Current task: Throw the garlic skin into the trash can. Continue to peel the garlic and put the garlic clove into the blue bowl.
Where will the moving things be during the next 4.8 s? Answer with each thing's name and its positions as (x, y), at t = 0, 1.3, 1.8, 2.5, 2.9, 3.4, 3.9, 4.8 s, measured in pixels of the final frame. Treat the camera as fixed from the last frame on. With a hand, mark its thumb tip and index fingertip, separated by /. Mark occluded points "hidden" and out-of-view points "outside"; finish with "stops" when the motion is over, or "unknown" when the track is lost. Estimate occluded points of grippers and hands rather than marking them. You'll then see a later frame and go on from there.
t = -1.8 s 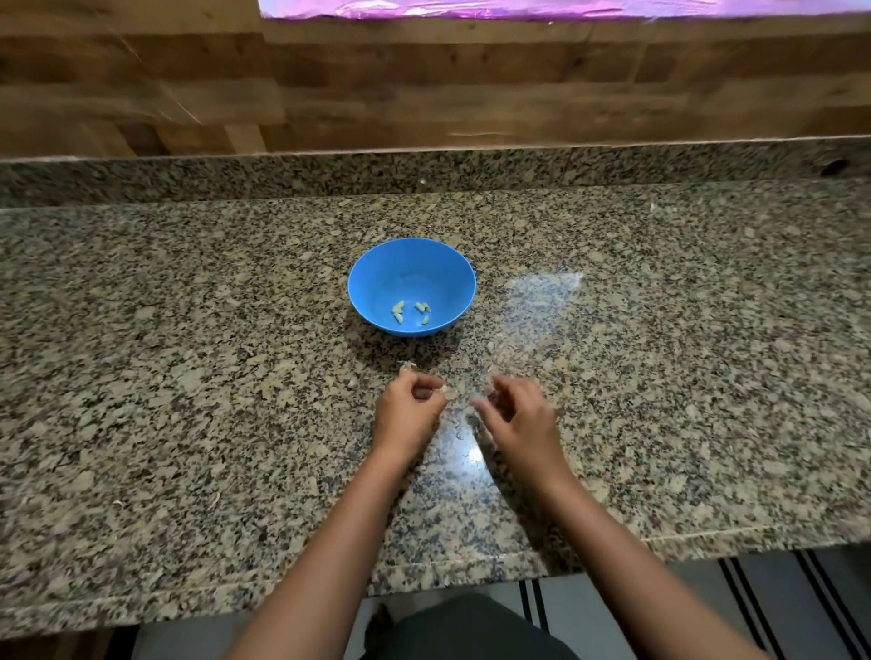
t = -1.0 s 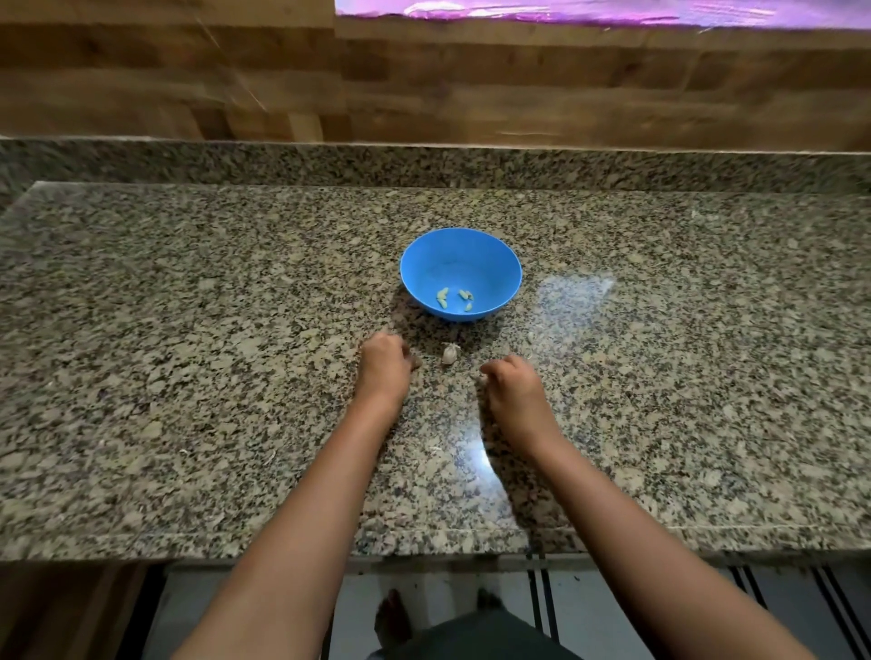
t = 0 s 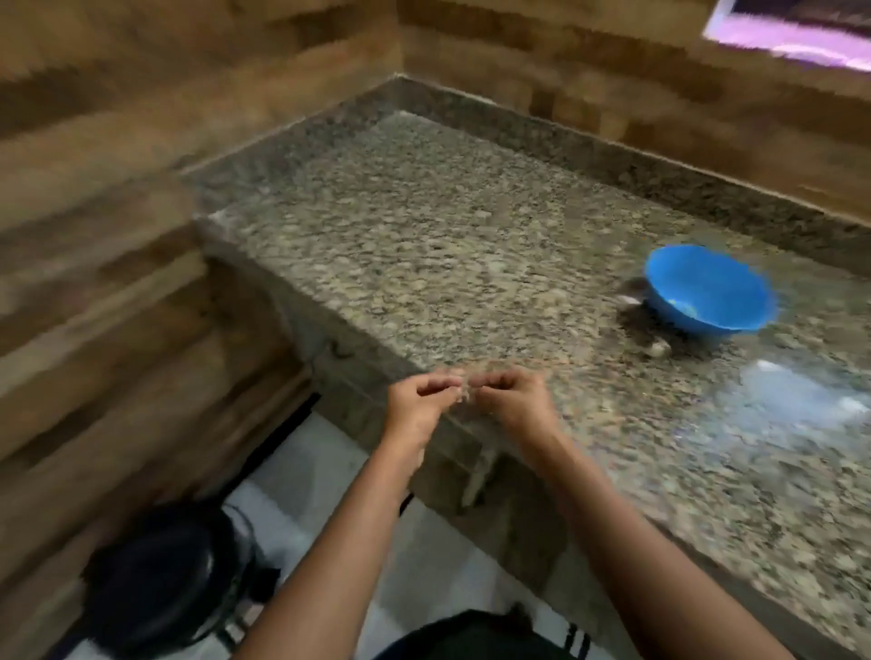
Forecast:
garlic bulb: (659, 348) (659, 348) (659, 348) (659, 348) (656, 348) (652, 347) (645, 349) (686, 338)
left hand: (459, 392)/(463, 385) (58, 580)/(42, 571) (43, 526)/(20, 526) (530, 355)/(528, 347) (674, 353)/(671, 348) (653, 340)/(649, 332) (658, 351)/(653, 344) (691, 345)/(695, 332)
right hand: (468, 399)/(464, 394) (71, 540)/(76, 540) (80, 486)/(83, 487) (593, 351)/(588, 340) (739, 385)/(738, 381) (739, 368)/(734, 369) (739, 298)/(731, 297) (691, 340)/(687, 337)

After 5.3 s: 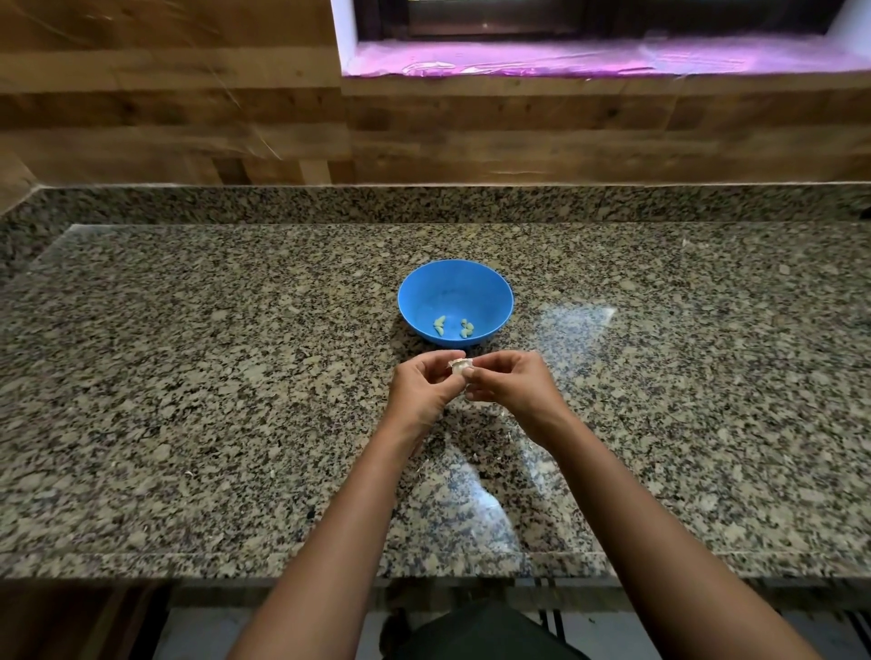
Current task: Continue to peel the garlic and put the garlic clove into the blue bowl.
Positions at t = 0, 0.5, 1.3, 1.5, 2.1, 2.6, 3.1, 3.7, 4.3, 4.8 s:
garlic bulb: (460, 365) (461, 371) (454, 368) (452, 367) (446, 380) stops
garlic clove: hidden hidden hidden hidden hidden (495, 408) (490, 408) (488, 400) (490, 390) (483, 398)
left hand: (472, 373)/(466, 356) (465, 371)/(463, 347) (455, 376)/(452, 362) (444, 376)/(442, 364) (440, 382)/(444, 375) (467, 420)/(462, 407) (465, 406)/(464, 401) (490, 398)/(485, 398) (490, 393)/(484, 396) (478, 404)/(476, 398)
right hand: (463, 371)/(462, 370) (458, 374)/(458, 379) (458, 372)/(454, 373) (453, 369)/(449, 372) (449, 379)/(445, 388) (496, 405)/(498, 405) (493, 407)/(489, 409) (492, 408)/(483, 403) (492, 394)/(487, 387) (491, 396)/(482, 394)

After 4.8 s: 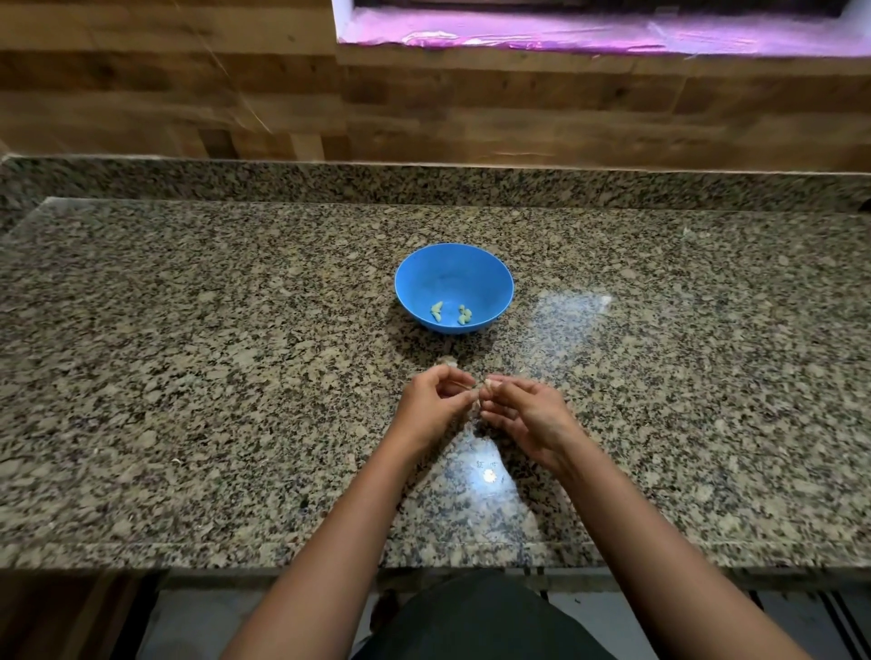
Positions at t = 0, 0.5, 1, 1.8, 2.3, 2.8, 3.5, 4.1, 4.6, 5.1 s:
left hand: (477, 393)/(475, 387) (479, 381)/(480, 382) (473, 381)/(475, 378) (474, 378)/(484, 389) (470, 384)/(479, 391) (465, 383)/(469, 379) (471, 380)/(474, 377) (469, 380)/(475, 378) (488, 374)/(481, 372) (487, 368)/(484, 373)

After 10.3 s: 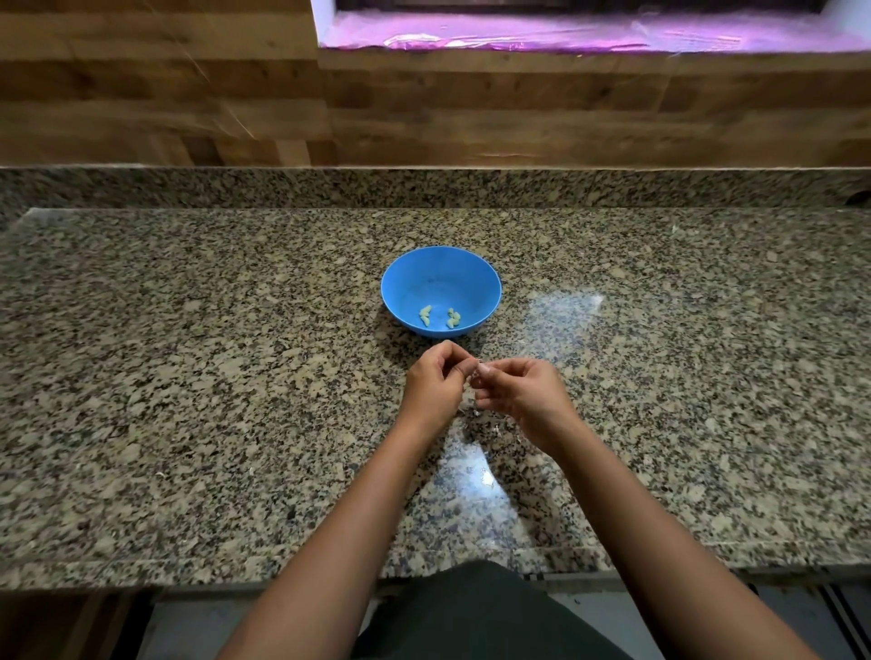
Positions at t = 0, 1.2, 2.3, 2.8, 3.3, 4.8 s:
garlic clove: (478, 370) (481, 364) (488, 374) (494, 377) (488, 371) (497, 377)
left hand: (471, 358)/(471, 367) (481, 355)/(486, 373) (489, 371)/(481, 376) (472, 385)/(478, 375) (490, 370)/(486, 375) (478, 389)/(485, 379)
right hand: (479, 370)/(475, 374) (496, 379)/(486, 380) (484, 377)/(479, 372) (494, 380)/(486, 368) (490, 379)/(482, 367) (501, 377)/(501, 375)

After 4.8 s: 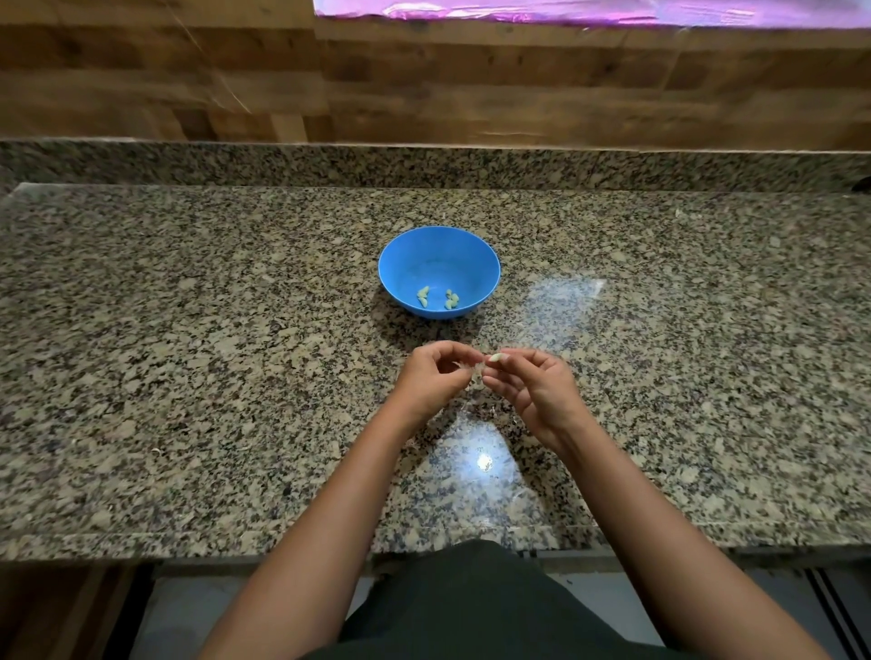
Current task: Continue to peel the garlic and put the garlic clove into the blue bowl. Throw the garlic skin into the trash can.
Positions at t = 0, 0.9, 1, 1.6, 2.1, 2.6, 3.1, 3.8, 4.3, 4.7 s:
garlic skin scraps: hidden (443, 378) (443, 378) (423, 436) (409, 430) outside outside hidden hidden hidden
left hand: (475, 370)/(482, 360) (428, 378)/(433, 369) (427, 375)/(432, 367) (435, 450)/(424, 415) (404, 434)/(406, 426) outside outside outside outside outside
right hand: (499, 358)/(498, 356) (461, 382)/(466, 357) (443, 387)/(447, 354) (468, 410)/(456, 408) (434, 435)/(424, 429) outside outside outside outside outside

